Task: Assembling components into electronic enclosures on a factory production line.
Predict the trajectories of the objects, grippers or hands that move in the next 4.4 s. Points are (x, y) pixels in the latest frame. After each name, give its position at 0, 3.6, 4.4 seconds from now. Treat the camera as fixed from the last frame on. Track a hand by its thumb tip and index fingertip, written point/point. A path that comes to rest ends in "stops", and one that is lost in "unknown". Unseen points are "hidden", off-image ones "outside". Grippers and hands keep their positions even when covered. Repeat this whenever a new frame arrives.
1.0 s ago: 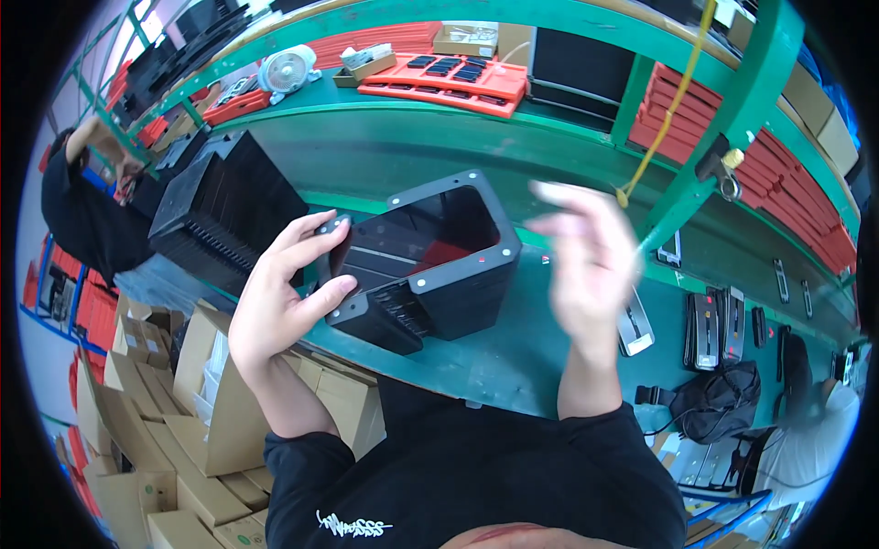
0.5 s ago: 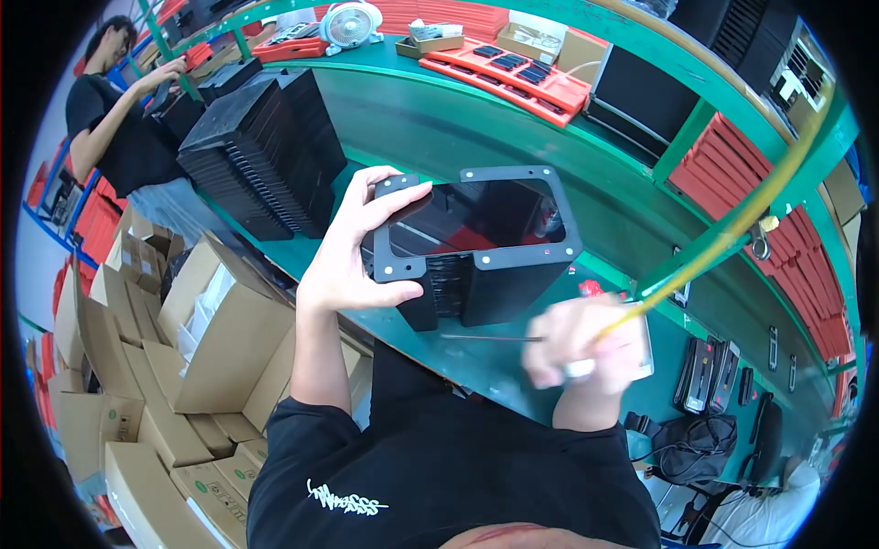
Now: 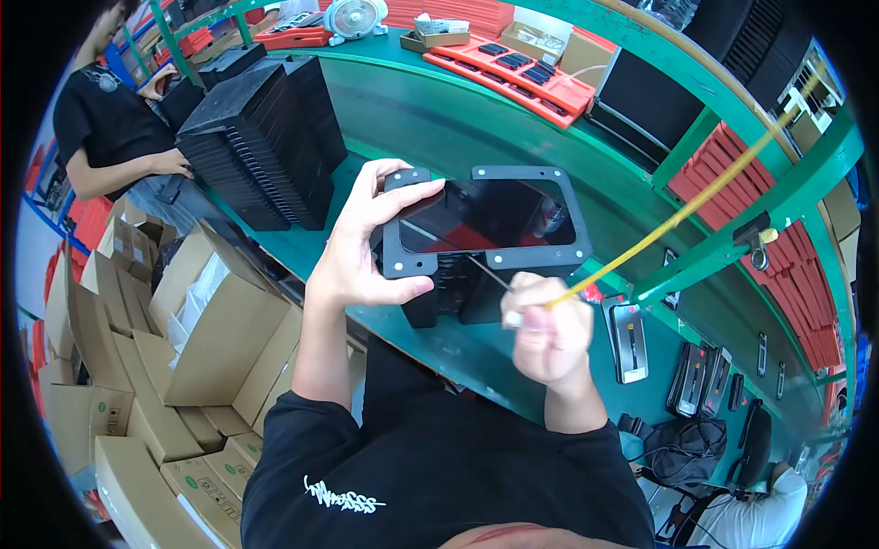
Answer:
black fixture tray with phone screen: (483, 220) hidden (368, 241)
thin metal tool on yellow cord: (505, 285) (685, 218) (685, 218)
silver phone mid-frame: (670, 279) (633, 245) (576, 147)
right hand: (509, 304)/(506, 310) (611, 232)/(621, 236) (592, 162)/(593, 169)

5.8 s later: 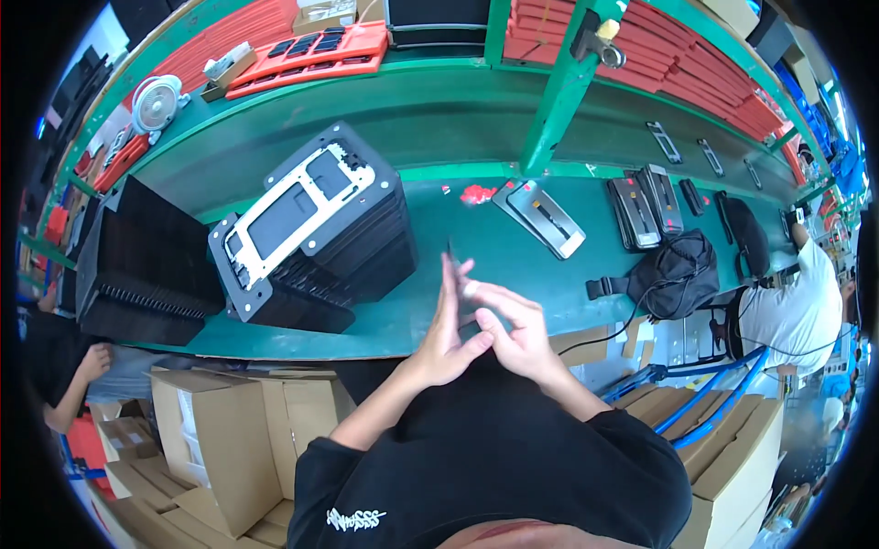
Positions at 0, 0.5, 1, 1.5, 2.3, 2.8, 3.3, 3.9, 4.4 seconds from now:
thin metal tool on yellow cord: (528, 73) (528, 73) (528, 73) (528, 73) (528, 73) (528, 73) (528, 73) (499, 106) (354, 260)
phone screen panel: (453, 285) (440, 305) (396, 290) (219, 213) (288, 202) (285, 205) (291, 211) (279, 222) (267, 227)
left hand: (475, 327)/(453, 268) (462, 343)/(442, 288) (350, 320)/(411, 274) (238, 274)/(179, 194) (298, 240)/(238, 150) (296, 246)/(234, 161) (253, 280)/(232, 228) (258, 279)/(247, 229) (269, 303)/(254, 235)
right hand: (487, 300)/(484, 279) (465, 256)/(464, 259) (438, 257)/(421, 236) (416, 152)/(391, 128) (364, 168)/(343, 124) (364, 176)/(342, 124) (389, 148)/(359, 128) (476, 95)/(451, 105) (317, 318)/(343, 315)

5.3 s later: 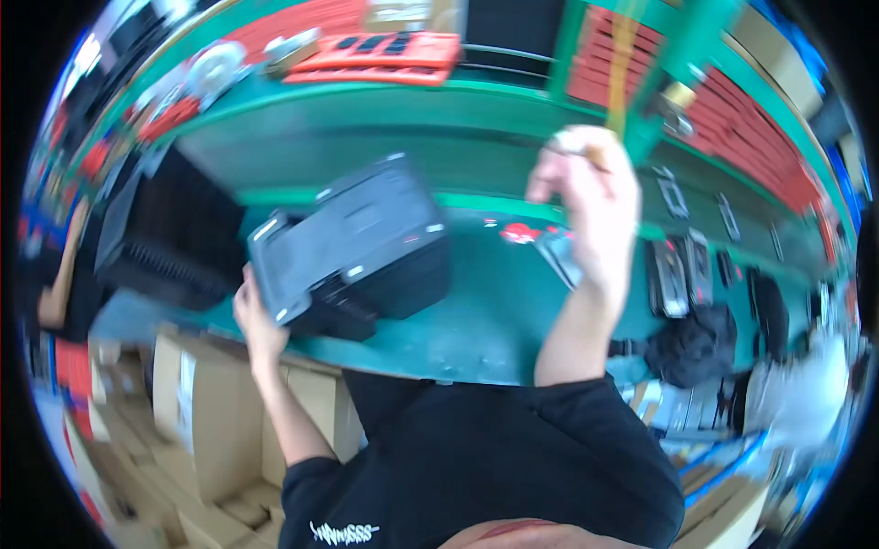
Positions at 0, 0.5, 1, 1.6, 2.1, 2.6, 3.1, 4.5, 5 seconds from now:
thin metal tool on yellow cord: (591, 155) (533, 132) (598, 105) (598, 105) (598, 105) hidden hidden hidden hidden
left hand: (280, 294)/(255, 268) (332, 288)/(307, 205) (330, 293)/(314, 217) (340, 288)/(321, 213) (342, 295)/(325, 217) (336, 283)/(266, 209) (74, 437)/(75, 442) (138, 265)/(136, 242) (301, 176)/(314, 156)
right hand: (566, 157)/(559, 142) (560, 148)/(570, 126) (627, 199)/(625, 200) (586, 275)/(612, 252) (648, 286)/(682, 276) (605, 304)/(607, 306) (446, 336)/(468, 341) (445, 353)/(465, 361) (427, 358)/(448, 365)

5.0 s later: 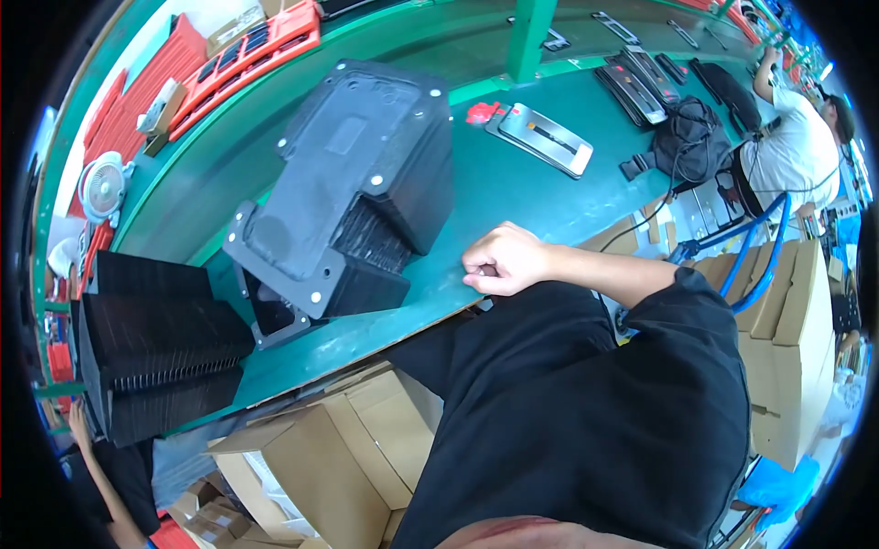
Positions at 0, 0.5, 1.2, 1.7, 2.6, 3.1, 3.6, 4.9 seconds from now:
left hand: (235, 216)/(235, 190) (260, 201)/(266, 175) (216, 261)/(222, 235) (186, 297)/(192, 268) outside outside outside outside
right hand: (470, 279)/(494, 272) (470, 282)/(494, 274) (472, 282)/(494, 273) (474, 283)/(491, 277) (477, 300)/(475, 289) (472, 291)/(479, 279) (474, 268)/(481, 256) outside/(373, 514)

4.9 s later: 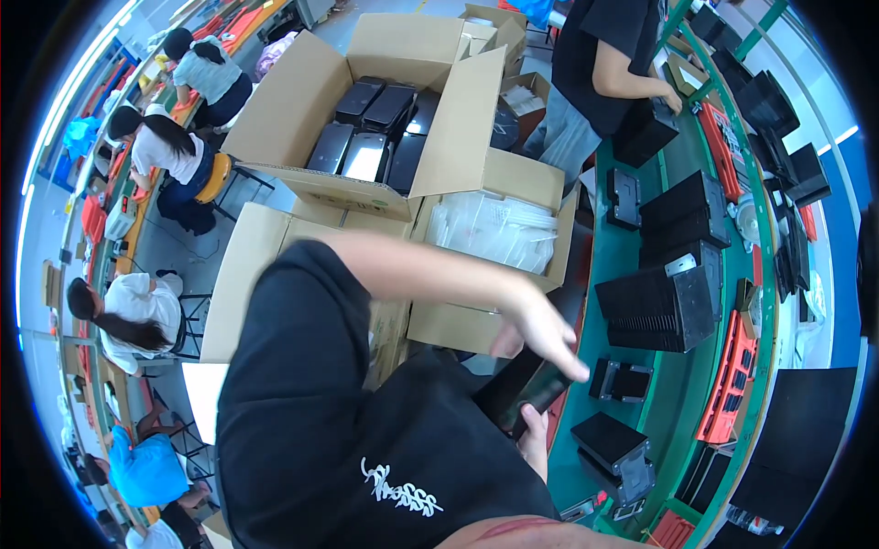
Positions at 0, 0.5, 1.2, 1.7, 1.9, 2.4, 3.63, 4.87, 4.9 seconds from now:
stack of phone screens: (525, 390) (545, 414) (555, 413) (553, 405) (551, 404) (546, 400) (560, 547) outside outside
stack of phone screens: (364, 156) (364, 156) (374, 160) (356, 154) (346, 145) (343, 88) (641, 530) (594, 527) (591, 527)
left hand: (573, 371)/(551, 347) (389, 159)/(360, 140) (375, 174)/(348, 130) (362, 150)/(344, 118) (351, 136)/(343, 129) (301, 68)/(338, 47) (609, 479)/(642, 456) (584, 522)/(582, 519) (577, 523)/(579, 517)
right hand: (520, 408)/(522, 386) (544, 432)/(532, 427) (551, 431)/(542, 417) (550, 422)/(543, 407) (548, 418)/(545, 399) (538, 412)/(534, 395) (555, 536)/outside (577, 529)/(581, 511) (574, 528)/(577, 511)

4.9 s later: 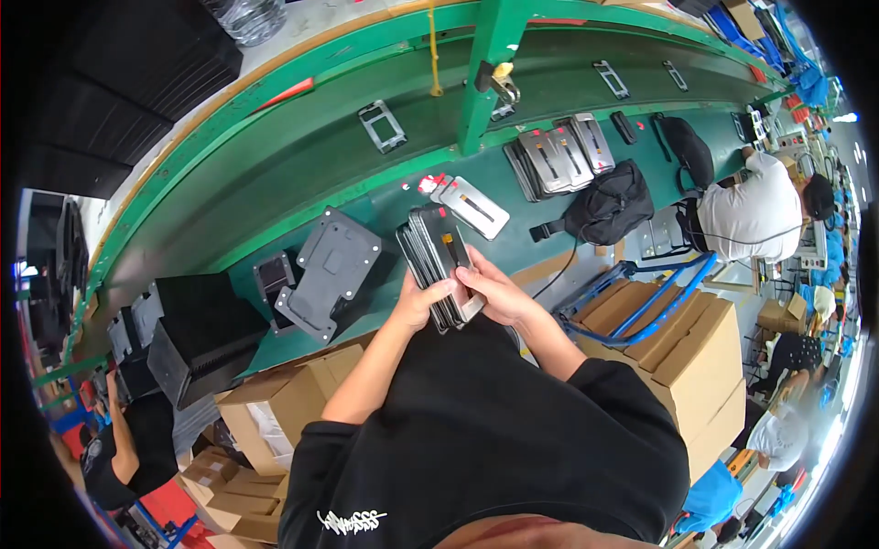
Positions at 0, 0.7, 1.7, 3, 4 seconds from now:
stack of phone screens: (441, 266) (475, 203) (472, 193) (487, 198) (487, 198)
stack of phone screens: hidden hidden hidden (322, 537) outside
left hand: (444, 293)/(453, 250) (397, 363)/(392, 342) outside (315, 532)/(306, 537) outside
right hand: (467, 260)/(449, 248) (482, 215)/(487, 171) (468, 187)/(471, 163) (512, 253)/(515, 243) (306, 499)/(257, 473)

